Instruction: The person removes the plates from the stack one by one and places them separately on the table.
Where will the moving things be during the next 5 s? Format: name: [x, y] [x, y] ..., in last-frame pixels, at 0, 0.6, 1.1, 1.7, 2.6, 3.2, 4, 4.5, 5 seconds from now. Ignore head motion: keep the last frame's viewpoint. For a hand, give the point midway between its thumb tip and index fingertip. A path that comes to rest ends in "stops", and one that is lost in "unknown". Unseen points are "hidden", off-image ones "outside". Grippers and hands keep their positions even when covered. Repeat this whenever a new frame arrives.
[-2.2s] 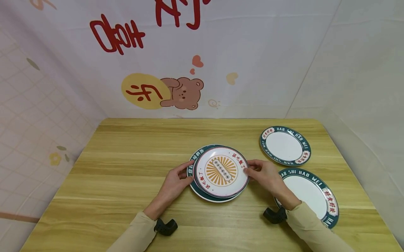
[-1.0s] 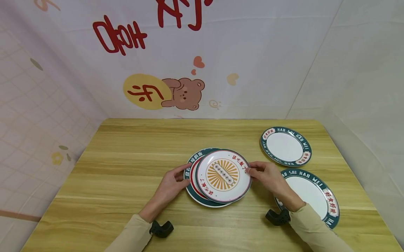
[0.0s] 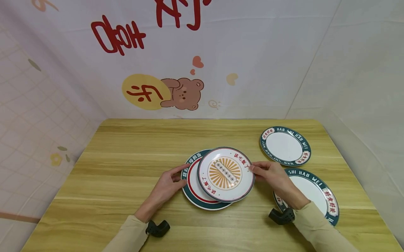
white plate with orange sunburst: [226, 174] [231, 163] [235, 152] [237, 143] [239, 134] [236, 134] [232, 138] [232, 140] [232, 142]
right hand: [251, 167] [257, 157] [261, 149] [263, 139] [264, 132] [260, 132] [255, 136] [254, 137] [254, 140]

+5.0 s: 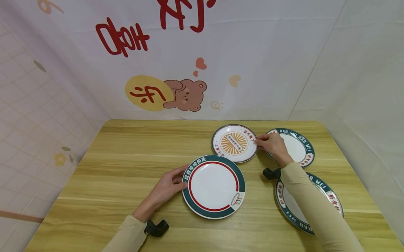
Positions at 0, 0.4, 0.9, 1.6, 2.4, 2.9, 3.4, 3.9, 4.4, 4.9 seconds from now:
teal-rimmed plate with red ring: [213, 186] [213, 186] [213, 186] [213, 186] [213, 186] [213, 186] [211, 186] [209, 184] [208, 183] [206, 181]
left hand: [189, 176] [189, 176] [189, 176] [188, 177] [188, 178] [187, 178] [186, 178] [183, 177] [181, 177] [180, 176]
right hand: [257, 141] [256, 141] [259, 140] [254, 156] [242, 171] [242, 173] [241, 174] [241, 175] [239, 174] [237, 176]

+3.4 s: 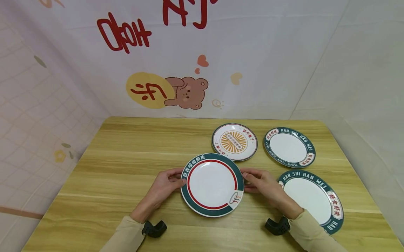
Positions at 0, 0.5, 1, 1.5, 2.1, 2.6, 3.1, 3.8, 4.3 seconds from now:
teal-rimmed plate with red ring: [212, 184] [210, 182] [209, 182] [207, 180] [205, 178] [201, 175] [192, 167] [184, 158] [178, 153]
left hand: [186, 176] [184, 175] [182, 175] [180, 174] [178, 171] [173, 169] [163, 166] [155, 160] [151, 157]

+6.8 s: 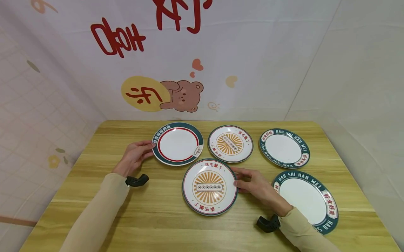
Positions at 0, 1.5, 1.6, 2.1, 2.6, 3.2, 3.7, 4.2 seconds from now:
left hand: [153, 143] [153, 142] [152, 141] [148, 143] [155, 152] [170, 170] [181, 181] [185, 182]

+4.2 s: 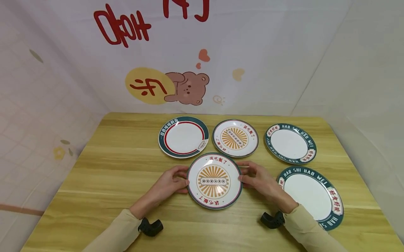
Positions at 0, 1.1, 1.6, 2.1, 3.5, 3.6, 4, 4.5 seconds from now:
white plate with orange sunburst: [214, 181] [214, 181] [211, 182] [211, 182] [204, 183] [204, 183] [203, 184] [200, 186]
left hand: [189, 176] [189, 177] [188, 176] [187, 177] [180, 179] [179, 180] [178, 181] [174, 182]

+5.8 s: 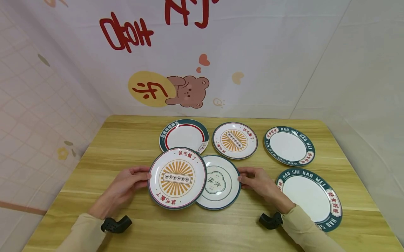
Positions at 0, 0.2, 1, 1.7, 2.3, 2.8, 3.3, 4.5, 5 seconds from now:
white plate with orange sunburst: [177, 178] [172, 176] [153, 167] [139, 159] [137, 153] [134, 148] [137, 145] stops
left hand: [151, 174] [146, 172] [127, 164] [114, 157] unknown

